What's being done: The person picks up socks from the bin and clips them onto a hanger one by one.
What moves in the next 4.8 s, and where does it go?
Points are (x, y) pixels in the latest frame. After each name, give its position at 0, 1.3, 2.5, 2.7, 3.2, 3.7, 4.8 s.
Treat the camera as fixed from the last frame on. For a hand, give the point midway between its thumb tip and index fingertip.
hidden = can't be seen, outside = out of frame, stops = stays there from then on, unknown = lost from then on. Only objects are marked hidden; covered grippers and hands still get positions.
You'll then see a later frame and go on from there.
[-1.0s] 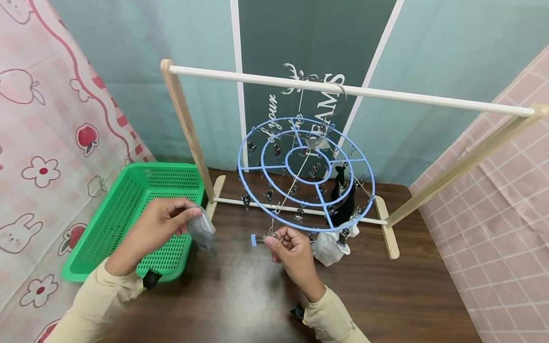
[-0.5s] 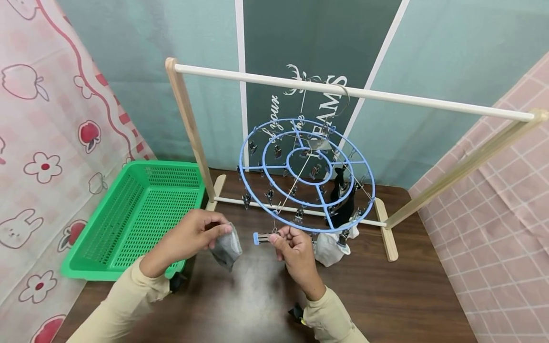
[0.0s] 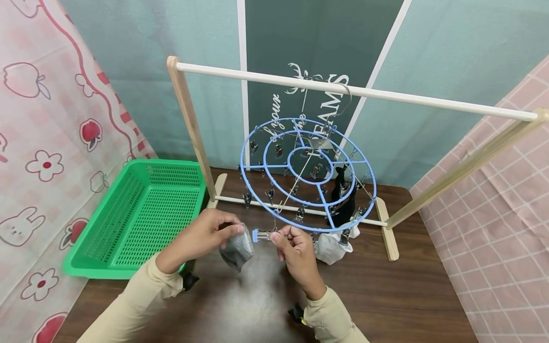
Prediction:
gray sock: (238, 248) (247, 246) (254, 248) (245, 247) (252, 245) (250, 242) hidden
left hand: (248, 234) (261, 229) (262, 237) (260, 237) (253, 237) (246, 234) unknown
right hand: (279, 240) (281, 242) (280, 235) (283, 236) (294, 250) (307, 255) unknown

